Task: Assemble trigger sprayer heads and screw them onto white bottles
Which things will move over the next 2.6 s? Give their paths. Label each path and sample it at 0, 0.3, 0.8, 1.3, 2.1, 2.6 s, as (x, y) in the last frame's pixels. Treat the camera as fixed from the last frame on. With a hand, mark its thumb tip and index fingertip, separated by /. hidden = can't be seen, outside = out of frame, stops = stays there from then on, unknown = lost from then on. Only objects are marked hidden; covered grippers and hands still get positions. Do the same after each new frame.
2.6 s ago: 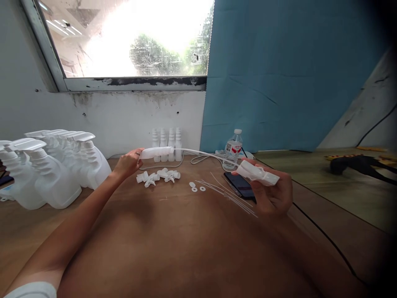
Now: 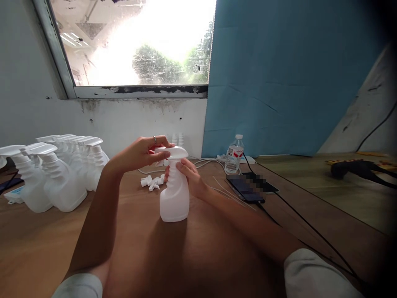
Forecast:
left hand: (170, 154)/(166, 155) (171, 154)/(168, 155) (171, 155)/(166, 156) (170, 157)/(165, 157) (170, 157)/(169, 156) (141, 156)/(145, 142)
right hand: (175, 164)/(171, 163) (173, 165)/(171, 165) (174, 163)/(171, 163) (173, 166)/(170, 166) (172, 165)/(171, 168) (170, 182)/(163, 170)

